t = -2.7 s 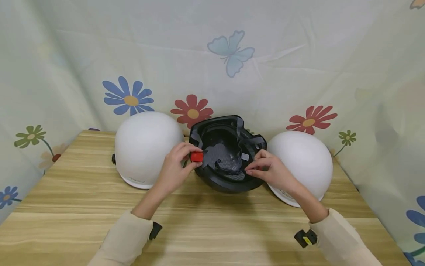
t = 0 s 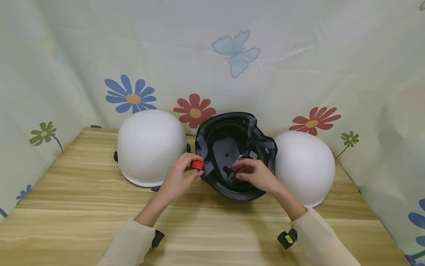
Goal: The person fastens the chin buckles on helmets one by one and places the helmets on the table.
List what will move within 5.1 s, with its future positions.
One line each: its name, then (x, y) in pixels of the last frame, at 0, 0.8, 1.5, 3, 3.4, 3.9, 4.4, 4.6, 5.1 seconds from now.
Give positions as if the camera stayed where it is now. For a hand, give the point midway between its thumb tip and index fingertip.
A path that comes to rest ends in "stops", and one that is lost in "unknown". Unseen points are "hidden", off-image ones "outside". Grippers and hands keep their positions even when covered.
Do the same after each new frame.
left hand: (200, 166) (203, 164) (205, 165) (215, 165) (218, 167) (219, 167) (217, 164) stops
right hand: (229, 171) (235, 170) (239, 165) (232, 168) (231, 171) (230, 170) (232, 166) stops

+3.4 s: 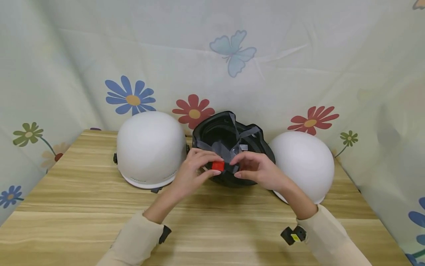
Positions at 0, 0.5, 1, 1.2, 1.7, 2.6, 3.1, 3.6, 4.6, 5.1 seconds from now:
left hand: (217, 166) (218, 165) (216, 163) (216, 162) (215, 161) (213, 155) (216, 157) (212, 162) (204, 164) (199, 163)
right hand: (229, 169) (229, 168) (231, 165) (231, 165) (232, 163) (229, 161) (227, 162) (233, 159) (250, 159) (258, 165)

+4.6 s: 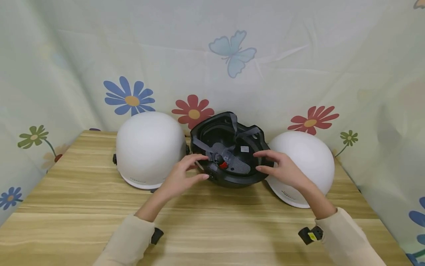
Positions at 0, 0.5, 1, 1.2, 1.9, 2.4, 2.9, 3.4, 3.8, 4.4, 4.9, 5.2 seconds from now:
left hand: (204, 166) (199, 164) (200, 164) (199, 162) (226, 178) (227, 182) (224, 182) (222, 178) (220, 168) (213, 155) (209, 155) (205, 152)
right hand: (250, 161) (259, 167) (258, 170) (258, 170) (254, 172) (251, 173) (250, 172) (254, 166) (259, 160) (262, 164) (259, 166) (260, 167)

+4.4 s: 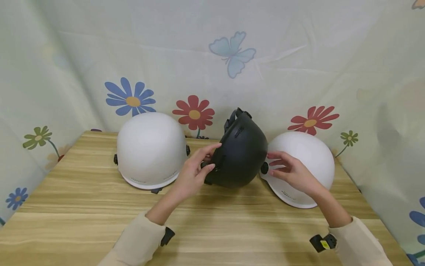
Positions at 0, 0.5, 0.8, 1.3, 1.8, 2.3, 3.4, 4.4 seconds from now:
black helmet: (238, 150) (235, 148) (231, 145) (222, 141) (218, 142) (221, 151) (224, 155) (225, 161)
left hand: (213, 155) (210, 155) (205, 152) (193, 145) (188, 143) (189, 149) (183, 151) (185, 163)

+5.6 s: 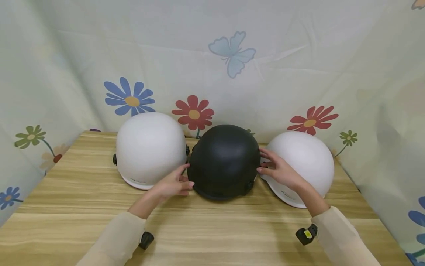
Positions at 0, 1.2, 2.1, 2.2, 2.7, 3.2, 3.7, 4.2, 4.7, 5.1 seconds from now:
left hand: (188, 173) (190, 173) (157, 174) (150, 173) (121, 171) stops
right hand: (252, 158) (251, 157) (245, 175) (241, 176) (224, 181) (205, 185) (190, 184) (181, 171) (174, 160) (172, 161)

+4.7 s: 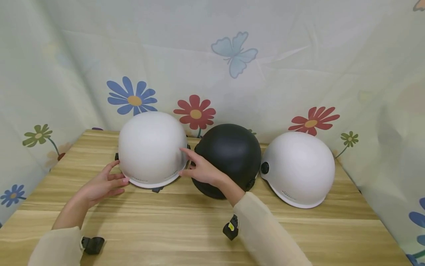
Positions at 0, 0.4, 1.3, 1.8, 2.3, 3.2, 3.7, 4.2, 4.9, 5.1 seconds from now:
white helmet: (153, 149) (153, 149) (150, 147) (150, 141) (150, 140) (156, 143) (162, 148) (163, 148) (156, 148) (153, 149)
left hand: (123, 168) (123, 168) (120, 162) (119, 154) (123, 147) (133, 139) (145, 146) (154, 157) (165, 172) (167, 177)
right hand: (176, 159) (174, 160) (177, 159) (179, 157) (182, 158) (183, 158) (186, 159) (189, 156) stops

